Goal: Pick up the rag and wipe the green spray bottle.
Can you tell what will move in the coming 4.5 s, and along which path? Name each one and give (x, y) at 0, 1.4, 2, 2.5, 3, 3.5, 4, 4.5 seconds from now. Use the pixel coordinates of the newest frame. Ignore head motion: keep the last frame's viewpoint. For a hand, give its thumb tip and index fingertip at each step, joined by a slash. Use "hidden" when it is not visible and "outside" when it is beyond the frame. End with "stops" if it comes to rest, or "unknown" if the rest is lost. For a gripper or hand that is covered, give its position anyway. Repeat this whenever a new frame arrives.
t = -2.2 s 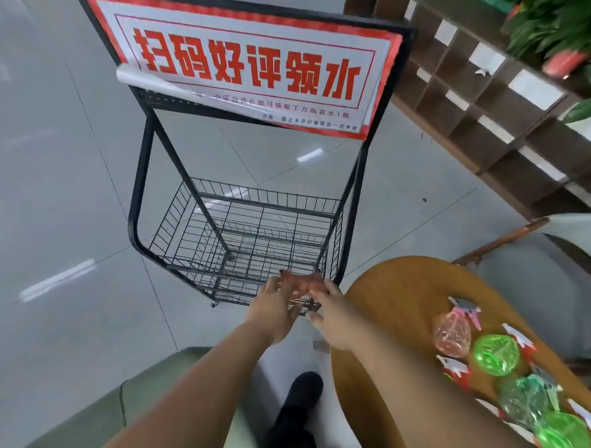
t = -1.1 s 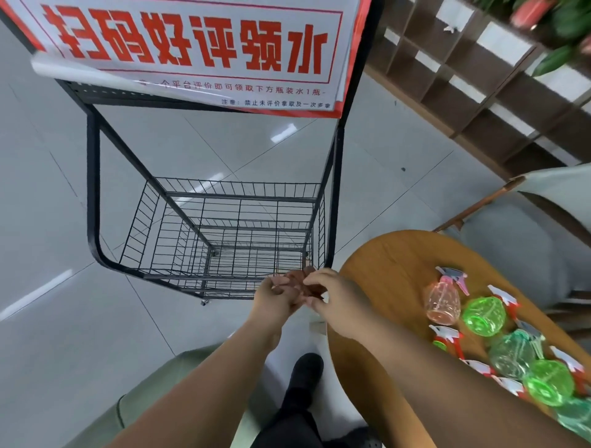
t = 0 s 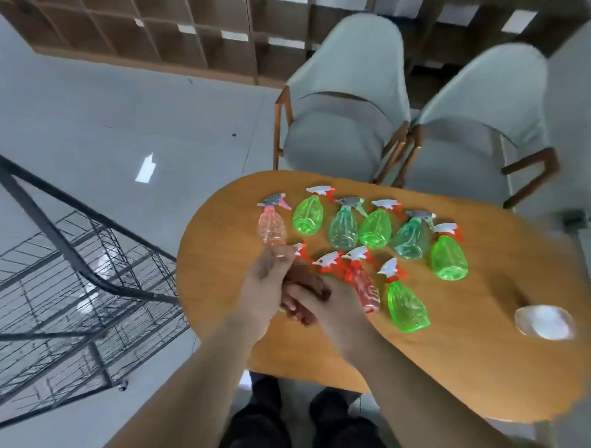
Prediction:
reddish-brown rag: (303, 288) (327, 435) (317, 397) (316, 371) (322, 369) (324, 370) (318, 367) (309, 355)
green spray bottle with white and orange trigger: (294, 270) (294, 270) (294, 270) (294, 270) (294, 270) (288, 273) (282, 282) (298, 289)
left hand: (289, 255)/(296, 252) (329, 427)/(326, 422) (321, 380)/(316, 376) (304, 333)/(300, 335) (306, 305)/(270, 285) (293, 296)/(271, 291) (279, 325)/(265, 307) (291, 347)/(288, 317)
right hand: (296, 288)/(297, 294) (346, 409)/(338, 408) (331, 396)/(330, 375) (334, 354)/(332, 345) (347, 345)/(343, 346) (349, 348)/(344, 348) (339, 351)/(335, 346) (319, 348)/(301, 342)

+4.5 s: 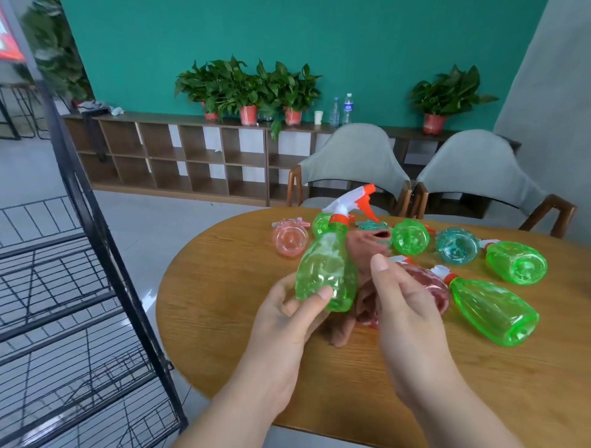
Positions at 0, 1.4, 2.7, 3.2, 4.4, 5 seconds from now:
reddish-brown rag: (364, 282) (353, 324) (338, 286) (337, 281) (335, 266) (339, 273)
green spray bottle with white and orange trigger: (328, 264) (336, 270) (329, 267) (327, 273) (333, 280) (335, 282)
left hand: (331, 296)/(319, 276) (347, 325)/(328, 279) (340, 327)/(317, 277) (345, 328)/(315, 276) (346, 329)/(320, 276) (355, 333)/(324, 270)
right hand: (380, 256)/(348, 254) (366, 299)/(368, 270) (340, 342)/(333, 287) (345, 322)/(341, 270) (334, 299)/(335, 251) (349, 288)/(343, 241)

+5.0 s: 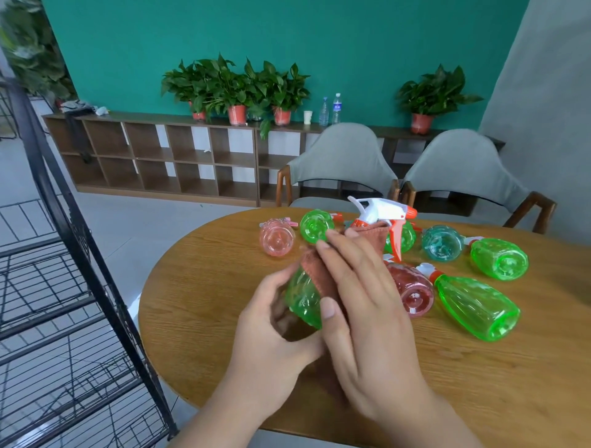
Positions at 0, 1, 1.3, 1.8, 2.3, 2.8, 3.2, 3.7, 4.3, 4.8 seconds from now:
reddish-brown rag: (320, 272) (316, 288) (305, 295) (343, 340) (323, 322) (289, 312) (309, 287) (319, 286) (331, 274) (347, 339)
green spray bottle with white and orange trigger: (319, 282) (320, 283) (317, 282) (323, 283) (320, 283) (320, 266) (322, 282) (317, 275) (315, 267) (322, 270)
left hand: (338, 333)/(307, 270) (331, 325)/(303, 267) (329, 322)/(303, 262) (337, 331)/(307, 260) (331, 325)/(297, 255) (307, 314)/(288, 254) (321, 318)/(297, 259) (327, 314)/(288, 253) (323, 308)/(282, 257) (336, 315)/(305, 269)
right hand: (330, 288)/(325, 241) (333, 287)/(317, 251) (315, 313)/(303, 270) (344, 276)/(333, 249) (331, 283)/(312, 254) (302, 326)/(287, 298) (326, 290)/(314, 259) (330, 286)/(331, 243) (330, 283)/(366, 243) (354, 262)/(341, 246)

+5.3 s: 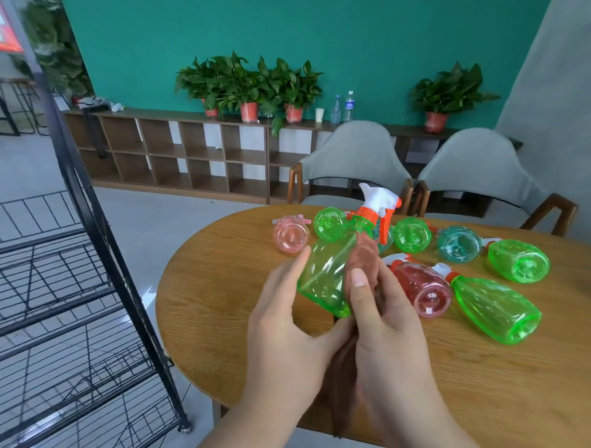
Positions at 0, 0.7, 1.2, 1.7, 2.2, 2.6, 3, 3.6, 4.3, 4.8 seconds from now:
reddish-brown rag: (353, 309) (387, 319) (379, 327) (357, 319) (330, 286) (358, 362) (399, 327) (365, 375) (373, 378) (356, 362)
green spray bottle with white and orange trigger: (336, 268) (358, 282) (349, 296) (321, 286) (312, 289) (329, 306) (345, 301) (329, 305) (334, 305) (314, 290)
left hand: (355, 311)/(308, 244) (346, 324)/(353, 269) (366, 331)/(335, 252) (347, 316)/(314, 251) (336, 315)/(307, 251) (363, 337)/(326, 261) (373, 344)/(336, 267) (361, 343)/(333, 261) (363, 351)/(320, 249) (344, 329)/(302, 244)
right hand: (357, 272)/(350, 248) (395, 253)/(388, 237) (392, 270)/(370, 258) (367, 299)/(362, 270) (335, 311)/(339, 280) (353, 285)/(348, 265) (402, 267)/(406, 247) (363, 285)/(350, 260) (371, 286)/(353, 267) (349, 315)/(331, 297)

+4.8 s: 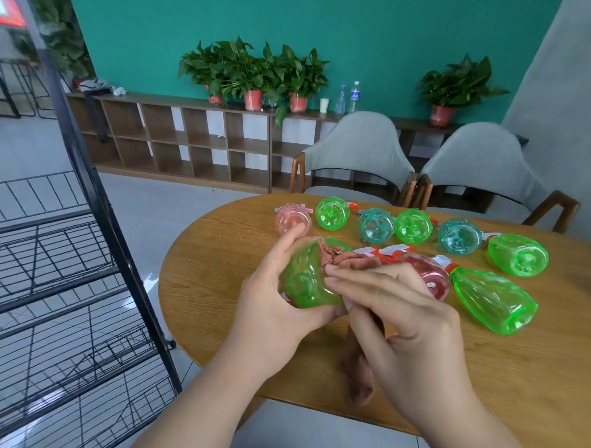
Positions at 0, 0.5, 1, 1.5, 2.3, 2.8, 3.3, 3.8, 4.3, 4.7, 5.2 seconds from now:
reddish-brown rag: (356, 342) (358, 352) (359, 342) (348, 255) (341, 318) (337, 288) (376, 314) (354, 320) (335, 331) (323, 345) (359, 328)
green spray bottle with white and orange trigger: (316, 273) (320, 274) (319, 275) (324, 294) (309, 248) (308, 243) (341, 258) (320, 251) (306, 250) (299, 248) (318, 278)
left hand: (344, 312)/(306, 229) (341, 315)/(311, 233) (349, 312)/(314, 229) (352, 321)/(332, 243) (341, 272)/(288, 227) (322, 275)/(285, 242) (348, 296)/(331, 272) (338, 286)/(327, 253) (295, 256)/(334, 251) (331, 261)/(306, 255) (340, 291)/(321, 265)
right hand: (350, 298)/(333, 279) (354, 300)/(337, 296) (354, 292)/(339, 290) (343, 294)/(325, 288) (351, 284)/(356, 252) (340, 285)/(340, 255) (383, 248)/(373, 221) (363, 274)/(359, 247) (352, 285)/(362, 260) (340, 293)/(354, 272) (352, 272)/(353, 246)

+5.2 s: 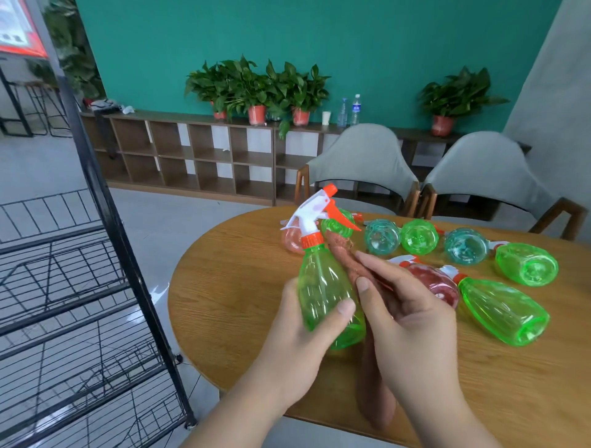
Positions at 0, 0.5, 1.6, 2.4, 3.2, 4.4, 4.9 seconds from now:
reddish-brown rag: (369, 342) (375, 333) (403, 307) (368, 248) (406, 316) (394, 378) (397, 380)
green spray bottle with white and orange trigger: (326, 291) (340, 304) (367, 325) (361, 322) (360, 321) (358, 323) (352, 319)
left hand: (349, 305)/(329, 278) (364, 312)/(336, 287) (391, 348)/(364, 298) (391, 356)/(353, 291) (390, 343)/(359, 294) (387, 341)/(355, 300) (378, 329)/(350, 297)
right hand: (360, 285)/(361, 260) (374, 282)/(374, 261) (413, 264)/(415, 247) (391, 273)/(383, 251) (415, 266)/(421, 246) (381, 283)/(374, 265) (386, 293)/(373, 282)

